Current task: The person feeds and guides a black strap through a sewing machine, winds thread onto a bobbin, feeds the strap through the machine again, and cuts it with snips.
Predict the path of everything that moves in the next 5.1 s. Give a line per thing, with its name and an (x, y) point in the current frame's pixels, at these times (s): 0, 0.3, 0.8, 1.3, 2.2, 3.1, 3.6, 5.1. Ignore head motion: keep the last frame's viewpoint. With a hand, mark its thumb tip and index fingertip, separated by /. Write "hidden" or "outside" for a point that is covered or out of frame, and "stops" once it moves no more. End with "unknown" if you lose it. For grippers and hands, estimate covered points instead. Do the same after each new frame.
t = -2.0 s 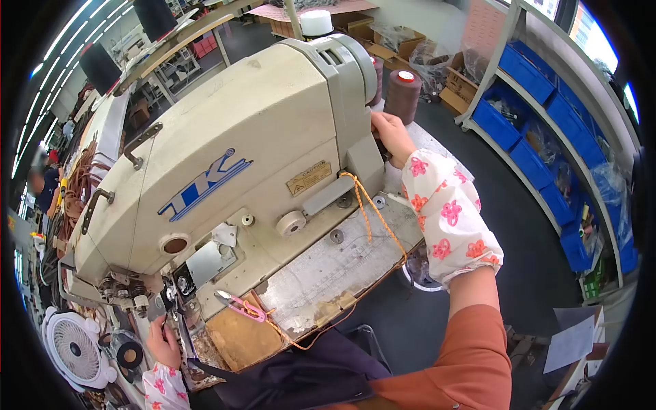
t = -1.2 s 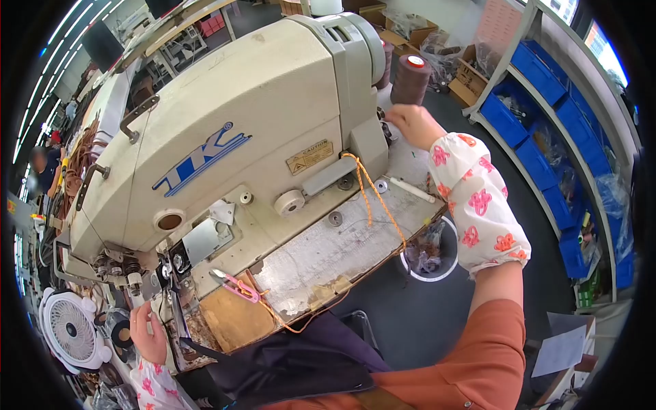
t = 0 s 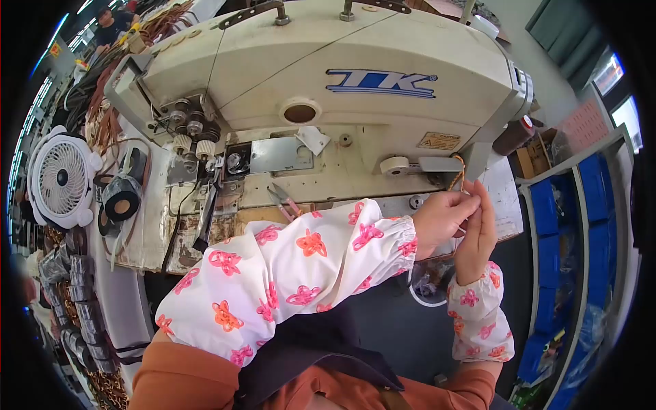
black strap: (207, 213) (207, 213) (207, 213) (207, 213) (207, 213) (207, 213) (207, 213) (181, 254)
pink-handled thread snips: (284, 202) hidden hidden hidden hidden (439, 218) (422, 189) hidden
small metal bobbin: (464, 197) (463, 205) (453, 201) (460, 197) (531, 134) hidden hidden (213, 165)
left hand: (478, 194)/(483, 210) (476, 196)/(470, 201) (463, 193)/(467, 199) (472, 190)/(477, 198) (554, 133)/(552, 139) (375, 205)/(387, 197) (352, 199)/(359, 186) (202, 163)/(198, 157)
right hand: (481, 205)/(477, 183) (496, 133)/(496, 129) (488, 119)/(486, 123) (499, 115)/(498, 116) (489, 199)/(494, 187) (436, 226)/(445, 215) (416, 199)/(426, 189) (206, 298)/(218, 295)

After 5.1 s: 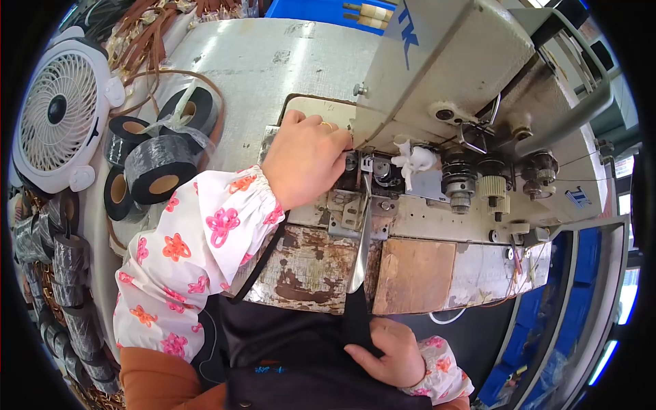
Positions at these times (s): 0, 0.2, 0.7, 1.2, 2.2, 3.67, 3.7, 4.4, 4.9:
black strap: (356, 313) (356, 314) (284, 199) (329, 125) (336, 194) (334, 188) (327, 207) (316, 204) (290, 185)
left hand: (345, 158)/(339, 146) (345, 134)/(336, 132) (339, 98)/(339, 93) (294, 142)/(310, 126) (303, 257)/(309, 240) (283, 278)/(287, 265) (284, 279)/(289, 266) (271, 228)/(282, 211) (273, 204)/(263, 209)
right hand: (346, 350)/(369, 346) (346, 354)/(375, 354) (347, 332)/(374, 334) (353, 327)/(386, 333) outside (323, 243)/(332, 194) (320, 242)/(330, 193) (325, 233)/(329, 194) (480, 232)/(465, 231)

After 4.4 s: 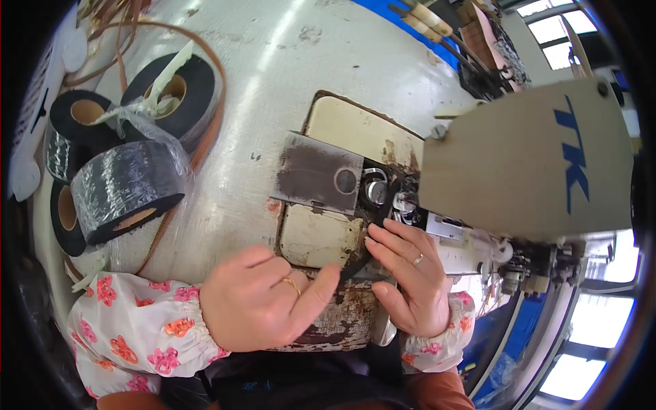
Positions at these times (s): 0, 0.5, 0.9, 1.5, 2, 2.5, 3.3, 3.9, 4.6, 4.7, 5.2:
black strap: (361, 258) (351, 248) (346, 184) (352, 189) (340, 278) (377, 217) (337, 221) (355, 247) (343, 247) (327, 218) (410, 125)
pink-handled thread snips: hidden hidden hidden hidden hidden hidden (470, 298) (415, 261) (529, 304) (528, 302) (544, 310)
left hand: (306, 289)/(325, 271) (331, 277)/(314, 281) (279, 168)/(304, 199) (294, 180)/(306, 186) (365, 247)/(368, 188) (345, 222)/(338, 223) (293, 233)/(303, 227) (300, 298)/(323, 284) (296, 265)/(312, 246) (278, 222)/(289, 193) (413, 125)/(413, 70)
right hand: (366, 289)/(373, 244) (517, 308)/(500, 300) (520, 278)/(552, 281) (522, 275)/(546, 280) (506, 297)/(513, 295) (493, 287)/(496, 279) (474, 312)/(474, 295) (402, 287)/(422, 253) (519, 276)/(546, 277) (519, 272)/(542, 276) (521, 274)/(548, 272)

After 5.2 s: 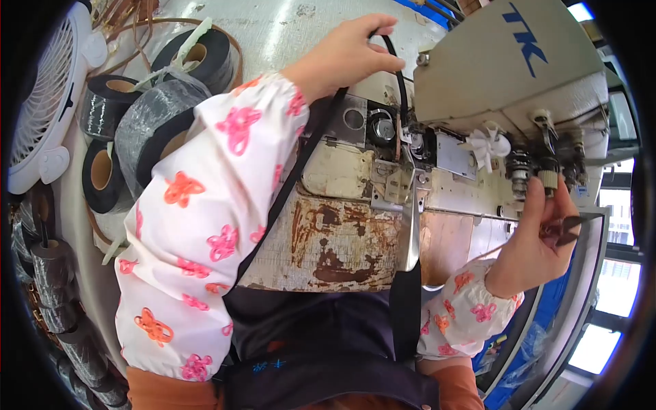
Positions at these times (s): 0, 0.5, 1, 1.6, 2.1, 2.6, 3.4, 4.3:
black strap: (395, 61) (387, 98) (374, 95) (368, 92) (360, 122) (363, 119) (353, 89) (372, 173)
pink-handled thread snips: (566, 228) (581, 260) (565, 246) (548, 234) (462, 213) stops
left hand: (400, 64)/(393, 23) (406, 76)/(419, 36) (411, 74)/(422, 43) (406, 77)/(421, 47) (410, 96)/(423, 77) (406, 94)/(410, 83) (394, 45)/(400, 33) (338, 257)/(342, 249)
right hand: (531, 181)/(557, 177) (553, 198)/(566, 194) (547, 183)/(549, 199) (537, 179)/(550, 193) (453, 213)/(477, 198) (394, 315)/(398, 317) (407, 298)/(395, 309) (405, 299)/(400, 304)

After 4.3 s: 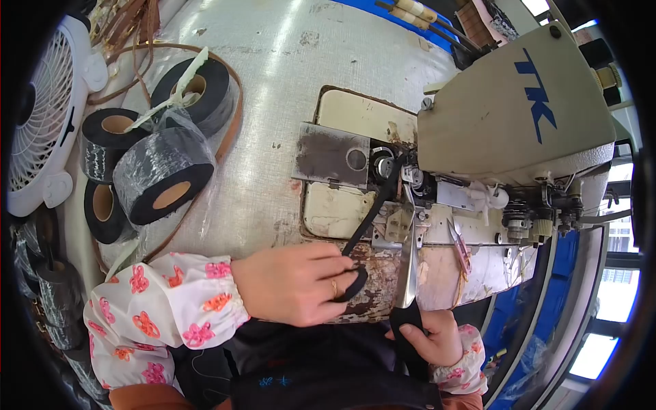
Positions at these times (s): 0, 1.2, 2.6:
black strap: (371, 213) (320, 288) (307, 270)
pink-handled thread snips: (459, 244) (390, 330) (353, 323)
left hand: (337, 294)/(340, 287) (252, 367)/(268, 347) (227, 387)/(230, 375)
right hand: (399, 328)/(395, 332) (385, 338)/(383, 323) (332, 329)/(341, 320)

